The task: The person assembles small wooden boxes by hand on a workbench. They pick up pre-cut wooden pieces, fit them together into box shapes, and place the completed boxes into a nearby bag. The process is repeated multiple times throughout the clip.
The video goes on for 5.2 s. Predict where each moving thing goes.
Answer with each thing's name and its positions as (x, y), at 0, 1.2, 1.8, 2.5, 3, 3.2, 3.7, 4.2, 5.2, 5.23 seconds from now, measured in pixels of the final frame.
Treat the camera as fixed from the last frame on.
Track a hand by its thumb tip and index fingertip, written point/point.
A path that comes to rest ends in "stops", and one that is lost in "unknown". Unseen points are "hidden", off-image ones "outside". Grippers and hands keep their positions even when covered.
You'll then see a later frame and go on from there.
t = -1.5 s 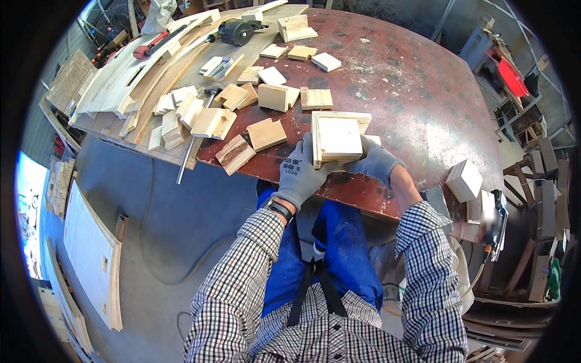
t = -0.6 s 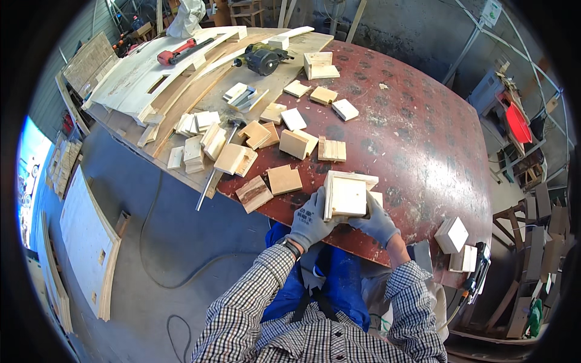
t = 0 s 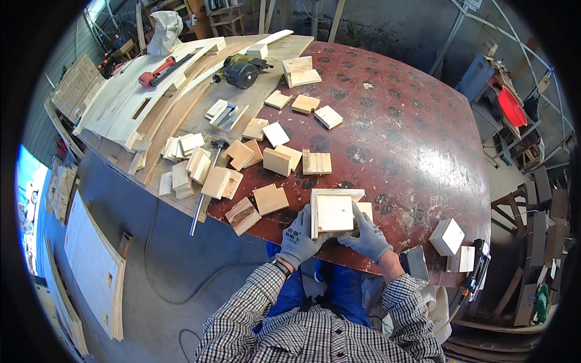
left hand: (329, 233)/(311, 202) (323, 241)/(311, 210) (326, 240)/(311, 210) (326, 231)/(309, 202) (329, 228)/(312, 200) (326, 226)/(308, 200) (325, 227)/(308, 199) (330, 227)/(311, 200) (307, 213)/(295, 195) (307, 213)/(295, 195)
right hand: (341, 239)/(352, 200) (328, 241)/(352, 206) (328, 240)/(353, 206) (329, 234)/(352, 198) (332, 232)/(353, 195) (329, 229)/(350, 192) (330, 229)/(352, 193) (338, 227)/(354, 193) (317, 220)/(339, 186) (317, 220)/(339, 186)

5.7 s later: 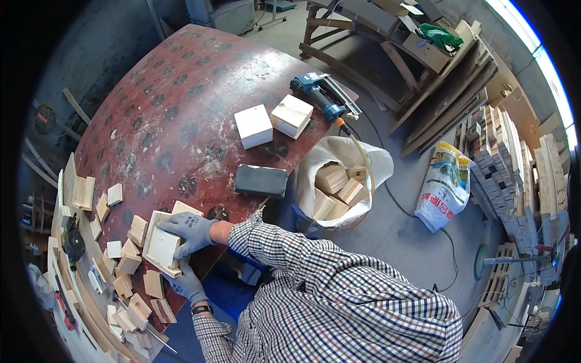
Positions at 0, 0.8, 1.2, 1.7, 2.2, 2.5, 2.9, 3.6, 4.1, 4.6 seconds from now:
layered square wooden block: (291, 116) (291, 116) (291, 116) (292, 112) (298, 98) (289, 98) (284, 112) (361, 164) (330, 167) (326, 178)
right hand: (179, 256)/(160, 223) (179, 257)/(160, 224) (208, 197)/(199, 180) (290, 121)/(297, 93) (304, 105)/(307, 80) (298, 96)/(300, 81) (305, 120)/(298, 79) (370, 158)/(366, 152) (336, 158)/(332, 153) (337, 176)/(327, 168)

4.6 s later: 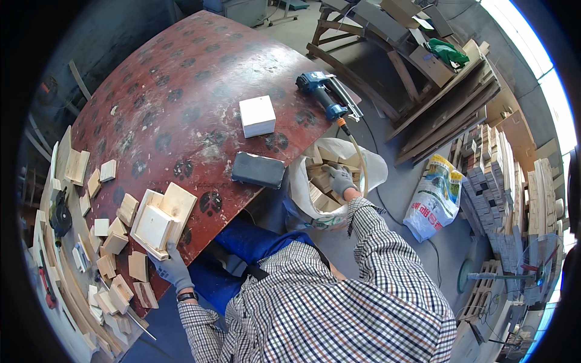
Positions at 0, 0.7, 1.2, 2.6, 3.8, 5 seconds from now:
left hand: (167, 240)/(149, 241) (168, 240)/(150, 241) (166, 241)/(150, 242) (178, 233)/(152, 236) (171, 239)/(155, 240) (175, 234)/(149, 236)
right hand: (332, 176)/(324, 167) (342, 168)/(342, 158) (391, 155)/(392, 146) (189, 210)/(180, 193) (182, 234)/(167, 202) (181, 236)/(163, 198)

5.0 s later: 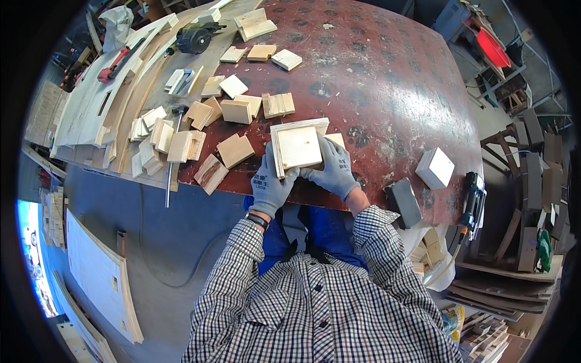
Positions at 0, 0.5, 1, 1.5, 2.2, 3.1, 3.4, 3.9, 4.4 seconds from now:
right hand: (298, 173)/(316, 133) (308, 171)/(321, 134) (316, 167)/(325, 130) (318, 168)/(321, 130) (318, 171)/(324, 130) (315, 172)/(322, 139) (317, 169)/(327, 138) (324, 166)/(332, 138) (326, 166)/(333, 137)

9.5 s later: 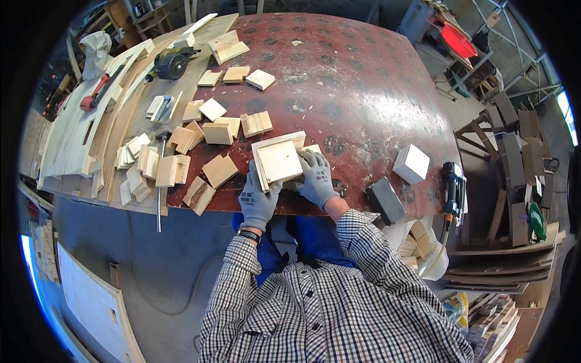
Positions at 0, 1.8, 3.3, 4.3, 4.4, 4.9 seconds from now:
right hand: (289, 185)/(295, 155) (281, 185)/(290, 153) (290, 184)/(302, 148) (277, 183)/(294, 144) (276, 183)/(294, 144) (289, 168)/(292, 144)

